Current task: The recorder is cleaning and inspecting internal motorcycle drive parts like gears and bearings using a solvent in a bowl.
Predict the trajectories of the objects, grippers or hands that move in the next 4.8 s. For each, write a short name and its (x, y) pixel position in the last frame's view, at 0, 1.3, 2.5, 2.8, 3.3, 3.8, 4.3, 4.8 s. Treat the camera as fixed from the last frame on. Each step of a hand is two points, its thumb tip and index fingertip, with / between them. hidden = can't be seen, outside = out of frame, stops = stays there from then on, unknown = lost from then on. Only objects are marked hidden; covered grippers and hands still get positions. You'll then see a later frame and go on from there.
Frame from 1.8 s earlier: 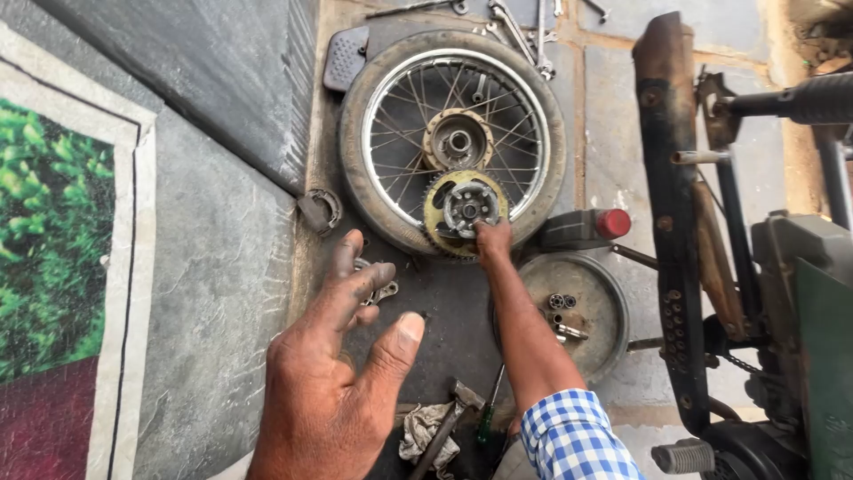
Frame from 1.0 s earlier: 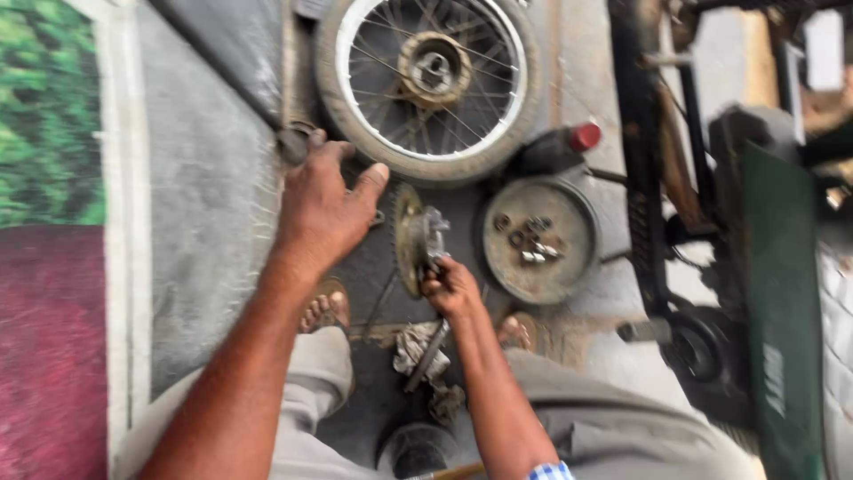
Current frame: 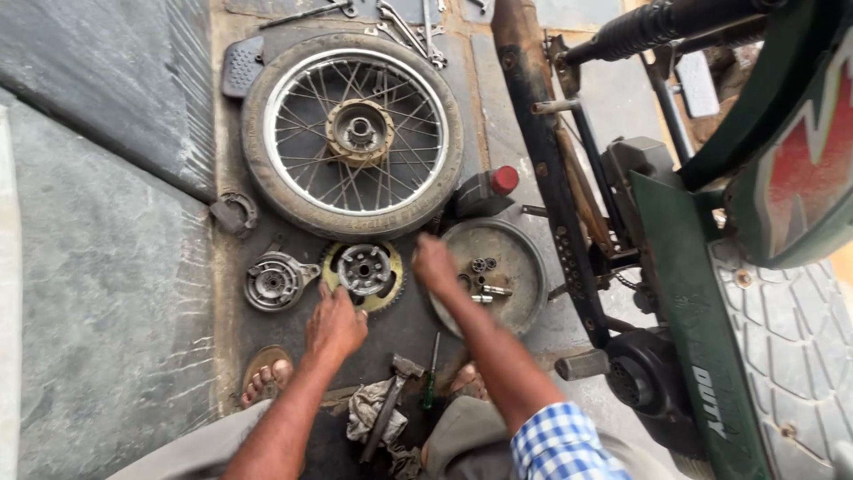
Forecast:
yellowish sprocket with silver hub: (363, 272) (393, 257) stops
grey plastic bottle: (480, 195) (514, 206) (526, 296) (542, 304) (546, 288) (539, 284) (528, 284) (530, 278)
red bottle cap: (504, 179) (554, 209) (561, 310) (575, 315) (589, 298) (581, 293) (567, 293) (565, 287)
left hand: (366, 320)/(344, 298) (446, 293)/(423, 286) (504, 297)/(529, 270) (529, 349)/(562, 274) (518, 309)/(530, 262) (515, 306)/(526, 260) (504, 300)/(514, 260) (500, 294)/(513, 251)
right hand: (424, 249)/(421, 252) (543, 221)/(557, 186) (552, 322)/(586, 315) (573, 352)/(583, 295) (592, 334)/(591, 285) (574, 312)/(605, 265) (568, 303)/(579, 285) (583, 310)/(573, 275)

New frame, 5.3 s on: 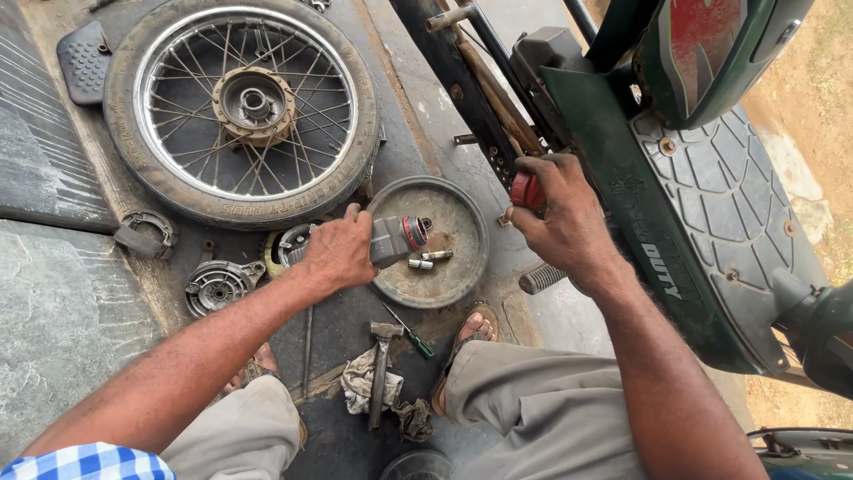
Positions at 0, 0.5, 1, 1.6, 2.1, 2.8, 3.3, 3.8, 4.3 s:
grey plastic bottle: (386, 240) (362, 256) (361, 256) (361, 251) (361, 250) (361, 251) (391, 228) (403, 238) (401, 254)
red bottle cap: (525, 191) (519, 197) (519, 200) (519, 205) (518, 204) (511, 211) (498, 211) (441, 235) (439, 252)
left hand: (372, 270)/(360, 225) (350, 281)/(338, 249) (356, 283)/(342, 250) (363, 279)/(348, 246) (364, 277)/(350, 244) (364, 276)/(351, 237) (381, 264)/(367, 220) (403, 281)/(389, 220) (397, 293)/(388, 219)
right hand: (507, 216)/(518, 165) (509, 220)/(519, 171) (511, 223)/(518, 176) (510, 227)/(519, 180) (512, 228)/(519, 182) (508, 235)/(511, 188) (493, 235)/(494, 188) (451, 269)/(428, 216) (427, 292)/(427, 228)

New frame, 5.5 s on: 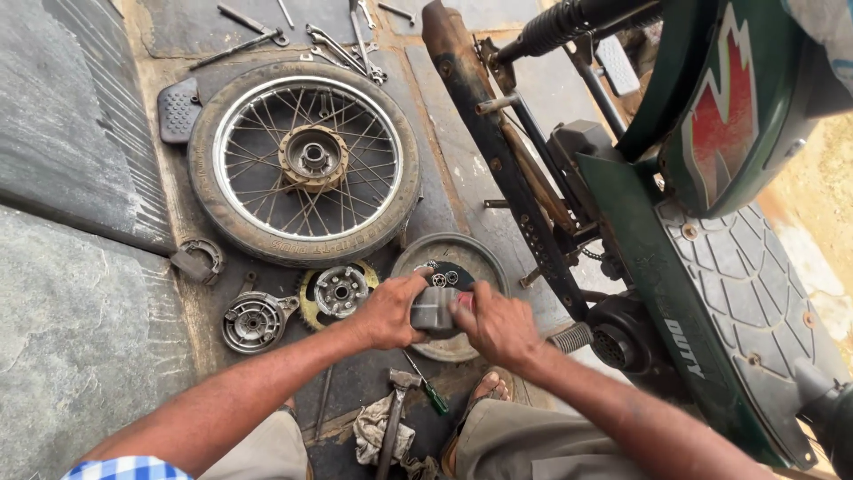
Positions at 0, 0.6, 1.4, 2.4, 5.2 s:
grey plastic bottle: (433, 309) (444, 250) (433, 176) (444, 187) (444, 187)
red bottle cap: (464, 305) (472, 243) (451, 157) (462, 165) (462, 165)
left hand: (428, 344)/(430, 291) (440, 271)/(435, 235) (387, 260)/(387, 235) (384, 312)/(392, 302) unknown
right hand: (451, 318)/(467, 300) (463, 228)/(483, 242) (450, 176)/(443, 158) (401, 234)/(411, 224) unknown

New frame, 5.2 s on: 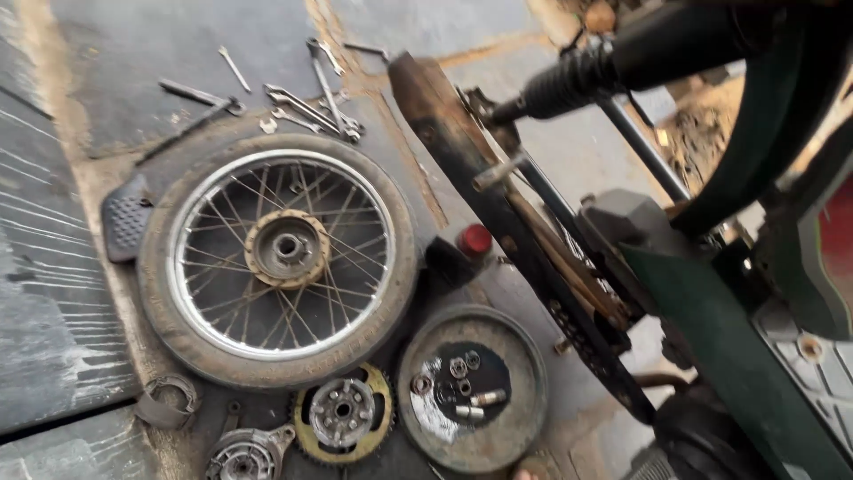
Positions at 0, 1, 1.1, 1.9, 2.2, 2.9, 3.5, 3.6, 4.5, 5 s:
brush with pale green handle: hidden hidden hidden (589, 476) (554, 430) (535, 411) (516, 422) (535, 427) (539, 425) (552, 418)
steel ball bearing: (421, 384) (421, 384) (421, 384) hidden hidden (481, 409) (486, 403) (490, 407) (498, 394) (512, 396)

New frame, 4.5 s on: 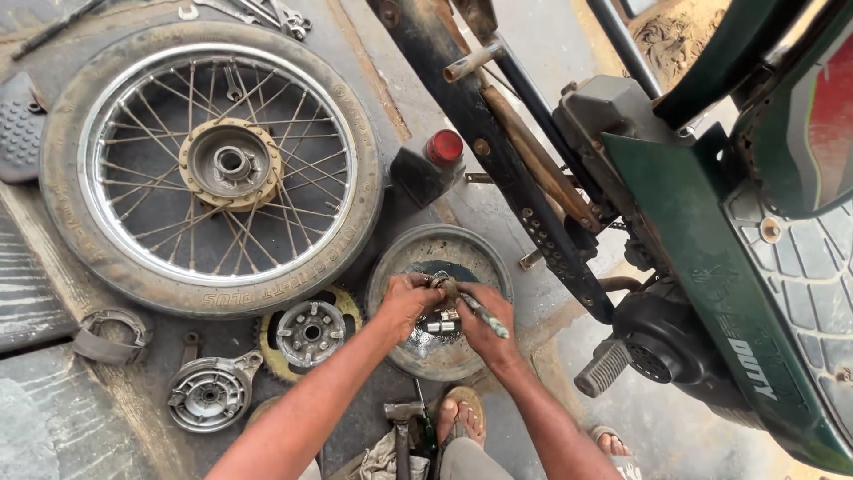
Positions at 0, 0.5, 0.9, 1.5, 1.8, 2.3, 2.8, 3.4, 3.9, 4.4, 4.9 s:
brush with pale green handle: (476, 308) (488, 300) (499, 304) (473, 294) (468, 288) (465, 293) (456, 289) (463, 298) (458, 306) (464, 280) (468, 294)
left hand: (442, 291)/(442, 283) (446, 279)/(455, 282) (441, 270)/(452, 278) (439, 261)/(446, 276) (437, 260)/(446, 274) (432, 261)/(441, 276) (428, 250)/(441, 267) (431, 253)/(444, 273) (429, 258)/(438, 279) (425, 258)/(437, 278) (427, 275)/(439, 278)
right hand: (459, 297)/(460, 285) (469, 291)/(469, 276) (472, 286)/(472, 274) (464, 284)/(464, 271) (461, 283)/(461, 275) (459, 280)/(458, 266) (451, 276)/(450, 263) (457, 282)/(455, 265) (456, 281)/(454, 269) (455, 281)/(454, 271) (470, 297)/(469, 289)

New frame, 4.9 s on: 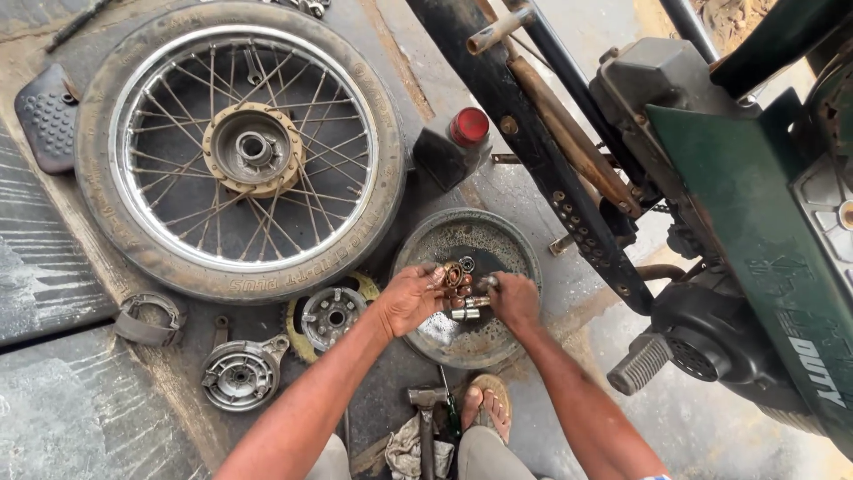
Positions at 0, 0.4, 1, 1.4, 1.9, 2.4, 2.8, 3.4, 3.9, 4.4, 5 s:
brush with pale green handle: (488, 284) (468, 304) (485, 298) (472, 294) (490, 281) (469, 302) (480, 311) (496, 279) (528, 303) (492, 293) (543, 282)
left hand: (443, 269)/(456, 271) (442, 259)/(453, 273) (440, 252)/(449, 271) (447, 262)/(458, 274) (445, 261)/(460, 275) (446, 259)/(460, 279) (451, 256)/(456, 283) (455, 269)/(462, 273) (453, 268)/(462, 274) (449, 256)/(457, 274) (459, 271)/(473, 276)
right hand: (490, 288)/(489, 279) (461, 282)/(462, 270) (465, 281)/(462, 271) (465, 283)/(462, 269) (476, 281)/(474, 269) (474, 286)/(473, 272) (466, 294)/(466, 279) (493, 278)/(492, 271) (490, 289)/(493, 278) (470, 282)/(469, 273) (505, 284)/(504, 277)

